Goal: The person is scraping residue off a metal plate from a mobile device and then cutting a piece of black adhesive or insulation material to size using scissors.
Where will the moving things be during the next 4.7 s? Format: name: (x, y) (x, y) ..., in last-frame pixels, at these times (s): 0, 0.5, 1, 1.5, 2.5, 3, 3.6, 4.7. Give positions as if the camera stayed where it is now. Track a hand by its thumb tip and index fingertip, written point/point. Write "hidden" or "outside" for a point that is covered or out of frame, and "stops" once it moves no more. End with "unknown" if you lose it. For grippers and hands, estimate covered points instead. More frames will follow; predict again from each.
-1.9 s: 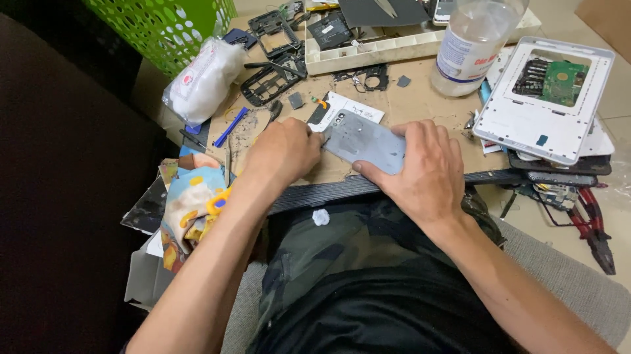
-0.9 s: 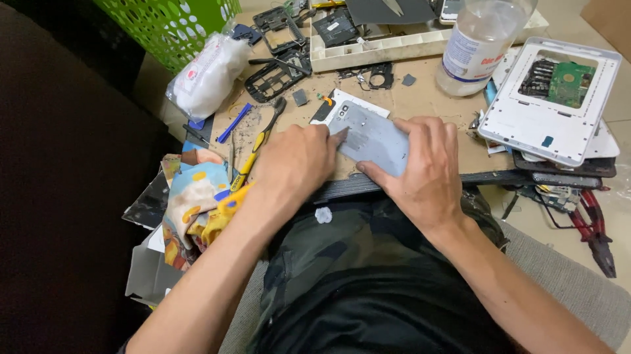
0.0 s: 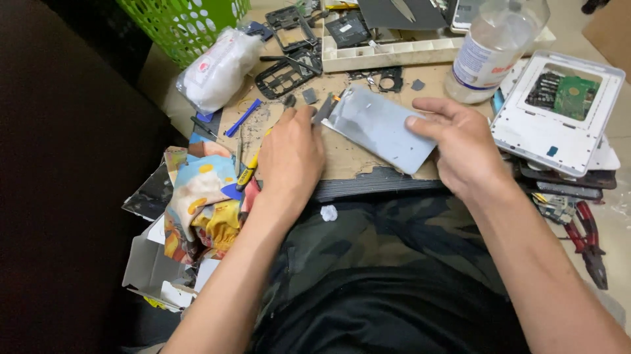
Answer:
grey-blue phone back plate: (383, 129) (338, 94) (259, 141) (269, 152) (355, 149) (370, 137) (401, 153) (401, 153)
yellow and black toothbrush: (258, 154) (241, 122) (236, 152) (233, 149) (238, 156) (243, 158) (252, 160) (252, 160)
red-handled scissors: (400, 7) (400, 7) (400, 7) (400, 7) (400, 7) (400, 7) (400, 7) (339, 70)
black sandpaper-like sheet: (402, 13) (402, 13) (402, 13) (402, 13) (402, 13) (402, 13) (402, 13) (362, 77)
left hand: (313, 128)/(311, 117) (248, 131)/(247, 123) (248, 176)/(270, 138) (244, 157)/(265, 129) (259, 161)/(257, 144) (302, 99)/(311, 89) (382, 40)/(382, 32) (391, 147)/(395, 126)
right hand: (406, 119)/(415, 100) (396, 83)/(397, 79) (342, 93)/(332, 96) (347, 107)/(335, 105) (407, 112)/(414, 115) (406, 132)/(414, 111) (430, 109)/(422, 100) (401, 100)/(411, 106)

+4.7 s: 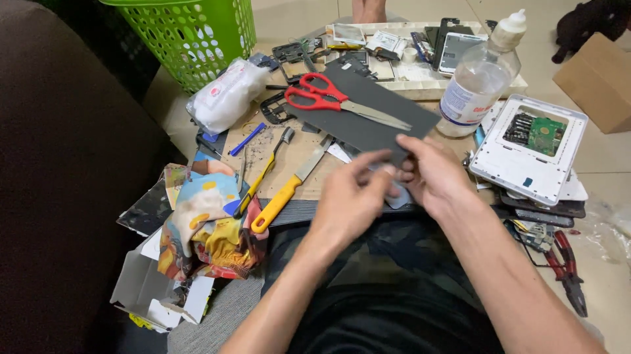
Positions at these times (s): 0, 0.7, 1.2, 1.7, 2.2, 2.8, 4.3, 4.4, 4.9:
red-handled scissors: (342, 103) (352, 134) (334, 99) (330, 164) (364, 170) (373, 159) (370, 135) stops
black sandpaper-like sheet: (361, 111) (382, 141) (355, 88) (334, 88) (337, 99) (337, 99) (324, 108) stops
left hand: (386, 173)/(389, 155) (316, 135)/(326, 125) (308, 139)/(304, 128) (354, 217)/(355, 231) (374, 187)/(368, 228) (381, 177)/(376, 218) (382, 152)/(377, 189) (379, 152)/(375, 187) (379, 148)/(374, 183)
right hand: (396, 133)/(404, 140) (423, 166)/(425, 171) (409, 132)/(407, 134) (393, 100)/(391, 111) (392, 109)/(391, 122) (393, 114)/(384, 134) (381, 118)/(378, 139) (382, 118)/(381, 140) (384, 122)/(375, 141)

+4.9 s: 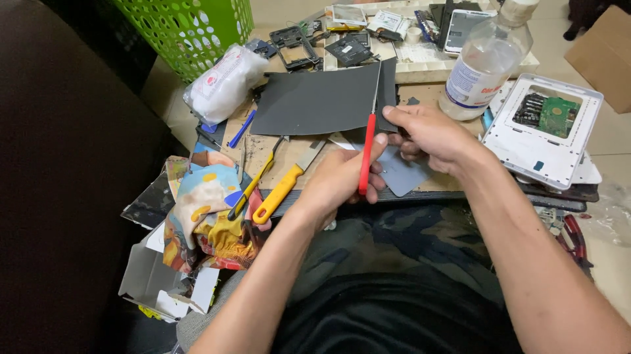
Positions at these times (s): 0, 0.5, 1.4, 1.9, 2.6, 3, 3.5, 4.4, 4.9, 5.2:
grey-blue phone back plate: (394, 162) (394, 162) (394, 162) (394, 162) (394, 162) (394, 162) (394, 162) (394, 162) (408, 148) (408, 140)
red-handled scissors: (372, 118) (356, 148) (315, 133) (356, 152) (357, 133) (360, 133) (345, 121) (297, 96) (303, 105) (303, 105)
black sandpaper-like sheet: (324, 101) (338, 108) (363, 49) (374, 44) (371, 48) (375, 49) (383, 31) (366, 41) stops
small yellow-backed sandpaper piece: hidden hidden hidden hidden hidden hidden (359, 132) (370, 114) (372, 142) hidden
left hand: (381, 136)/(377, 173) (350, 181)/(330, 203) (324, 148)/(344, 188) (372, 182)/(352, 229) (370, 154)/(369, 194) (372, 156)/(370, 191) (360, 153)/(345, 194) (299, 125)/(292, 121) (359, 146)/(356, 137) (371, 148)/(369, 151)
right hand: (386, 108)/(377, 128) (398, 75)/(397, 101) (422, 53)/(414, 55) (417, 62)/(417, 67) (416, 72)/(411, 76) (420, 73)/(415, 78) (418, 49)/(422, 43) (383, 114)/(382, 126) (393, 145)/(402, 133) (373, 171)/(403, 140)

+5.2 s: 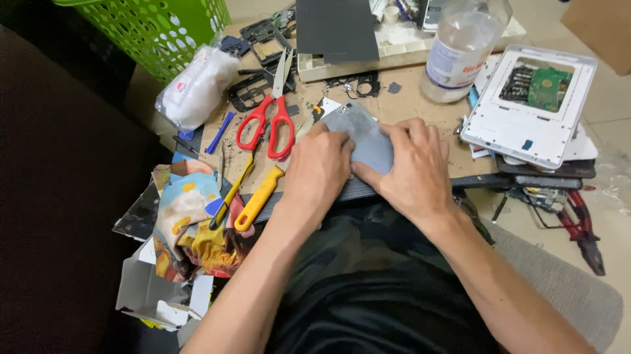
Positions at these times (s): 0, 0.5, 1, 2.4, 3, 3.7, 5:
grey-blue phone back plate: (363, 141) (368, 144) (370, 143) (367, 160) (369, 158) (359, 157) (356, 159)
small yellow-backed sandpaper piece: hidden hidden hidden (348, 158) (353, 159) (335, 170) (330, 168)
left hand: (349, 142)/(349, 145) (335, 140)/(338, 141) (335, 136)/(340, 136) (341, 152)/(344, 146) (343, 156)/(345, 152) (327, 165)/(328, 164) (326, 164)/(327, 161)
right hand: (354, 166)/(384, 130) (355, 170)/(381, 135) (353, 168)/(381, 133) (351, 177)/(371, 139) stops

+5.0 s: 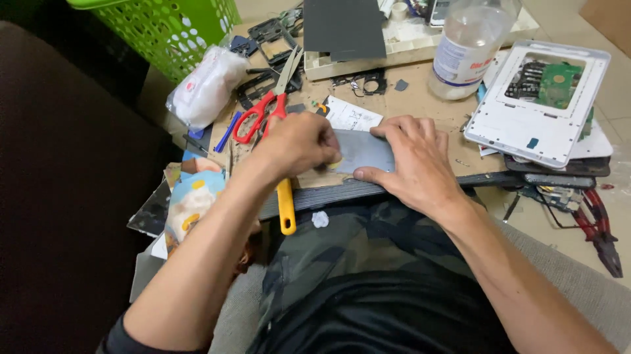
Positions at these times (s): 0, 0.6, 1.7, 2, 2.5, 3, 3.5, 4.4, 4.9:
small yellow-backed sandpaper piece: (334, 161) (343, 162) (340, 165) (340, 164) (344, 157) (349, 155) (349, 154) hidden hidden
left hand: (331, 158)/(332, 155) (341, 160)/(337, 157) (337, 158)/(336, 155) (340, 158)/(338, 154) (344, 151)/(341, 148) (342, 150)/(339, 152) (339, 157)/(338, 150) (347, 160)/(334, 127) (372, 175)/(349, 141)
right hand: (354, 172)/(373, 132) (357, 172)/(373, 133) (357, 173)/(372, 135) (356, 172)/(373, 133) (356, 172)/(373, 134) (356, 170)/(375, 134) (352, 167)/(378, 132) (357, 164)/(381, 132) (383, 160)/(382, 130)

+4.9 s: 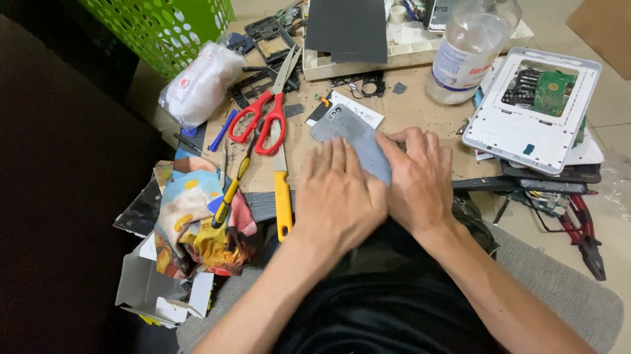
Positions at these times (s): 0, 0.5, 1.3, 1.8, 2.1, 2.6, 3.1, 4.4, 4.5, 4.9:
left hand: (370, 179)/(346, 144) (368, 155)/(332, 131) (370, 147)/(337, 119) (376, 166)/(348, 132) (377, 162)/(348, 130) (379, 152)/(347, 127) (366, 150)/(338, 135) (373, 160)/(368, 144) (370, 149)/(353, 129) (367, 147)/(348, 130)
right hand: (380, 164)/(379, 134) (381, 172)/(379, 137) (379, 172)/(379, 136) (377, 164)/(379, 133) (378, 166)/(380, 131) (378, 164)/(379, 134) (363, 169)/(379, 134) (371, 157)/(381, 128) (364, 153)/(380, 133) (366, 149)/(380, 128)

